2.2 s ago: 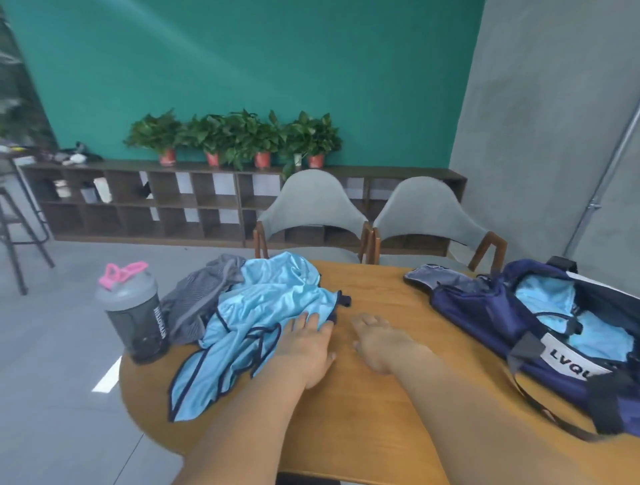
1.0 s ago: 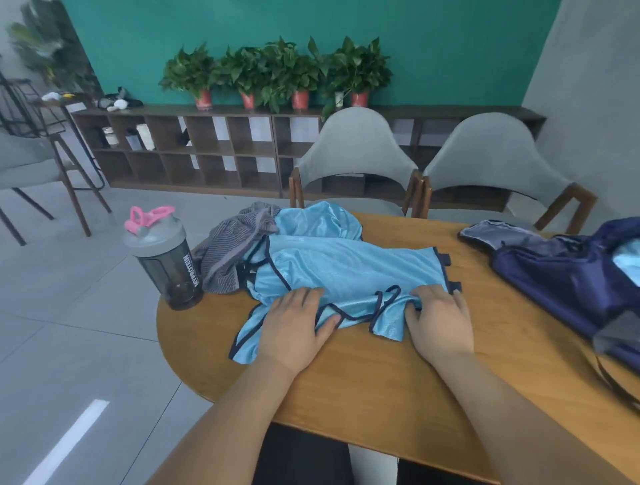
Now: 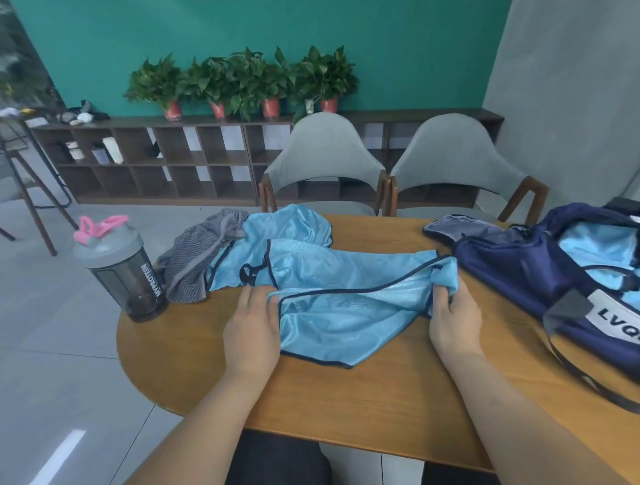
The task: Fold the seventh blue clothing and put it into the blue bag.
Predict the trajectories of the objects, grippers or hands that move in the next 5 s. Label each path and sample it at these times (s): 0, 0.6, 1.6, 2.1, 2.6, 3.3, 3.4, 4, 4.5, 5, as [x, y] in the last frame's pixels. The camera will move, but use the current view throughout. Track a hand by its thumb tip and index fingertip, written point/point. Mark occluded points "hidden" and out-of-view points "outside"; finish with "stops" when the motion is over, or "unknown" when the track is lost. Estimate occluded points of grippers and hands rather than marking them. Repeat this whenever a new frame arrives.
light blue sports vest with navy trim: [350, 300] [352, 306] [391, 328] [353, 300] [389, 289] [395, 282] [396, 280] [400, 279] [389, 287] [386, 281]
left hand: [272, 298]/[272, 294] [300, 268]/[302, 269] [377, 293]/[366, 303] [340, 277]/[325, 246] [342, 300]/[330, 274] [335, 297]/[335, 279] [340, 299]/[338, 278] [378, 322]/[376, 300] [331, 288]/[337, 286] [354, 318]/[358, 290]
right hand: [444, 284]/[434, 288] [453, 282]/[443, 294] [413, 239]/[406, 245] [357, 301]/[359, 274] [380, 303]/[378, 285] [370, 318]/[372, 316] [388, 302]/[390, 306] [427, 273]/[418, 286] [408, 265]/[408, 271] [368, 345]/[378, 279]

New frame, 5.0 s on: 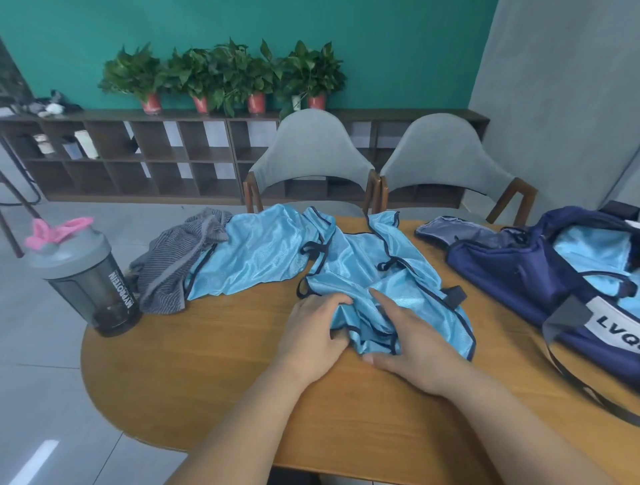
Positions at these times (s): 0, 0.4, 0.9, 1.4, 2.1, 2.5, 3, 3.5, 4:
left hand: [346, 329]/[351, 299] [307, 306]/[317, 297] [328, 337]/[331, 305] [315, 314]/[312, 299] [307, 305]/[305, 294] [298, 297]/[305, 292] [310, 315]/[314, 284] [311, 313]/[320, 296] [320, 315]/[321, 303]
right hand: [363, 359]/[372, 287] [443, 318]/[409, 292] [395, 302]/[382, 294] [374, 273]/[370, 264] [346, 288]/[342, 283] [320, 325]/[318, 316] [330, 323]/[325, 316] [327, 331]/[325, 323] [328, 320]/[332, 312]

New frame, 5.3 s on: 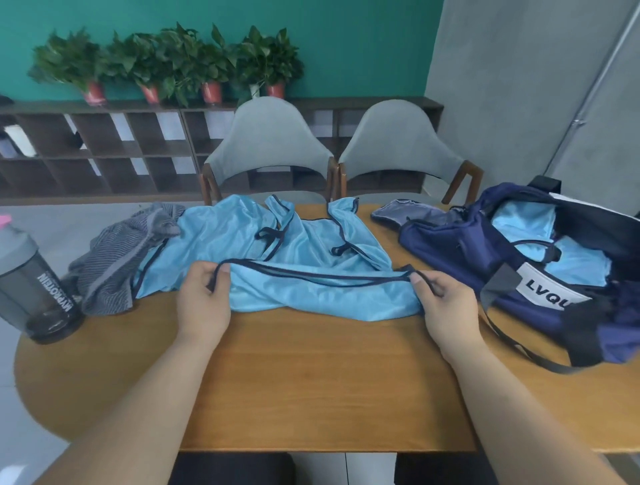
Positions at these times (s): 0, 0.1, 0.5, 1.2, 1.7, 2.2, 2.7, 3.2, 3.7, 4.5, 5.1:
light blue sports vest with navy trim: [318, 270] [320, 270] [321, 271] [320, 270] [322, 271] [321, 268] [319, 267] [329, 229] [335, 140] [324, 122] [311, 122]
left hand: [225, 266]/[225, 275] [231, 269]/[230, 273] [230, 270]/[230, 275] [229, 270]/[229, 277] [229, 271]/[229, 277] [226, 269]/[227, 276] [226, 273]/[226, 266] [213, 199]/[213, 202] [148, 0]/[147, 17] outside outside
right hand: [414, 276]/[410, 274] [413, 273]/[409, 278] [422, 277]/[420, 266] [423, 287]/[412, 278] [432, 285]/[417, 284] [418, 284]/[415, 273] [422, 274]/[423, 275] [445, 190]/[446, 187] [515, 1]/[518, 7] outside outside

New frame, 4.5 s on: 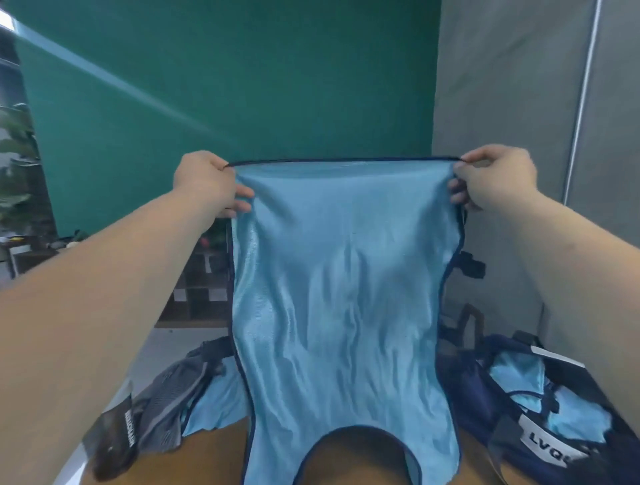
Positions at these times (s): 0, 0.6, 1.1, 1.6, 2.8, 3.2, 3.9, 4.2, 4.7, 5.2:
light blue sports vest with navy trim: [345, 315] [337, 314] [353, 224] [333, 257] [331, 390] [329, 383] [324, 387] [327, 389] [340, 441] [342, 467]
left hand: [226, 170]/[226, 165] [222, 188]/[223, 187] [178, 82]/[183, 77] [242, 176]/[247, 175] [255, 447]/[260, 436] [246, 432]/[245, 428] [228, 430]/[232, 422] [230, 416]/[232, 413] [243, 399]/[242, 418] [256, 438]/[247, 448]
right hand: [457, 165]/[461, 166] [440, 198]/[447, 196] [535, 85]/[542, 78] [446, 193]/[448, 187] [415, 446]/[410, 436] [420, 429]/[417, 422] [431, 448]/[425, 435] [447, 425]/[442, 413] [432, 407]/[432, 396] [428, 432]/[433, 431]

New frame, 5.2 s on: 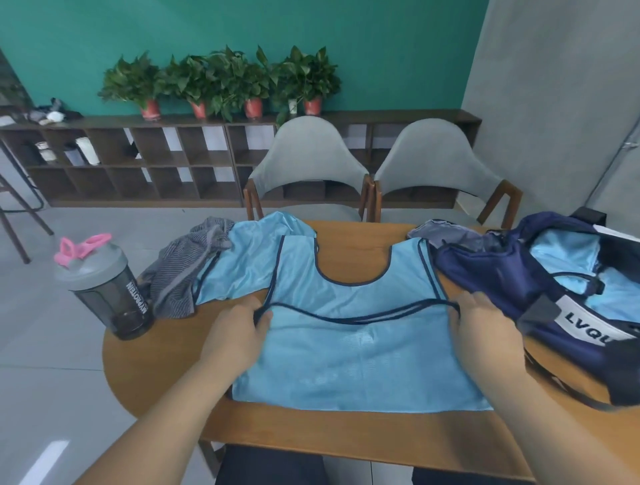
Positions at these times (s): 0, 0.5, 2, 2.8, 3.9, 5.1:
light blue sports vest with navy trim: [358, 338] [357, 334] [358, 355] [359, 379] [359, 376] [359, 351]
left hand: [268, 310]/[260, 319] [273, 308]/[266, 281] [315, 308]/[303, 282] [312, 304]/[300, 279] [261, 309]/[265, 303] [262, 297]/[277, 278]
right hand: [454, 310]/[459, 309] [439, 299]/[438, 300] [403, 290]/[415, 272] [398, 305]/[399, 287] [445, 308]/[443, 303] [446, 297]/[431, 289]

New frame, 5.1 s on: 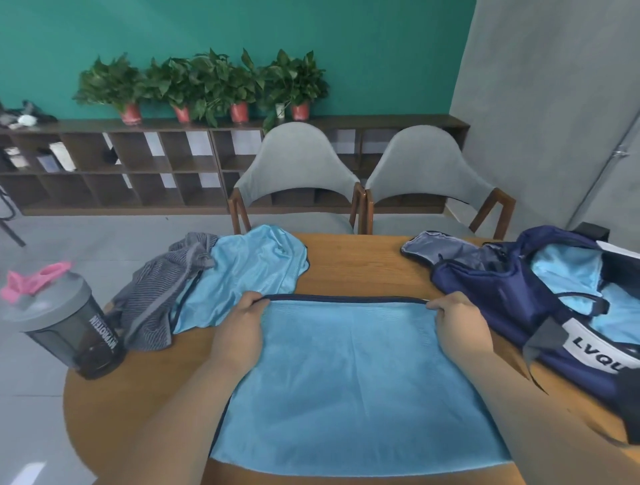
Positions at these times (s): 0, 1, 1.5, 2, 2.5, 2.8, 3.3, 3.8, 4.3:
left hand: [249, 323]/[265, 300] [319, 322]/[297, 297] [310, 365]/[288, 331] [344, 391]/[326, 347] [296, 393]/[282, 348] [308, 381]/[300, 338] [436, 413]/[417, 358] [501, 442]/[487, 404] outside/[520, 454]
right hand: [446, 318]/[430, 309] [388, 321]/[399, 299] [377, 363]/[387, 332] [371, 385]/[383, 352] [428, 400]/[438, 363] [428, 386]/[432, 356] [447, 329]/[434, 310] [455, 323]/[446, 310] [465, 322]/[461, 316]

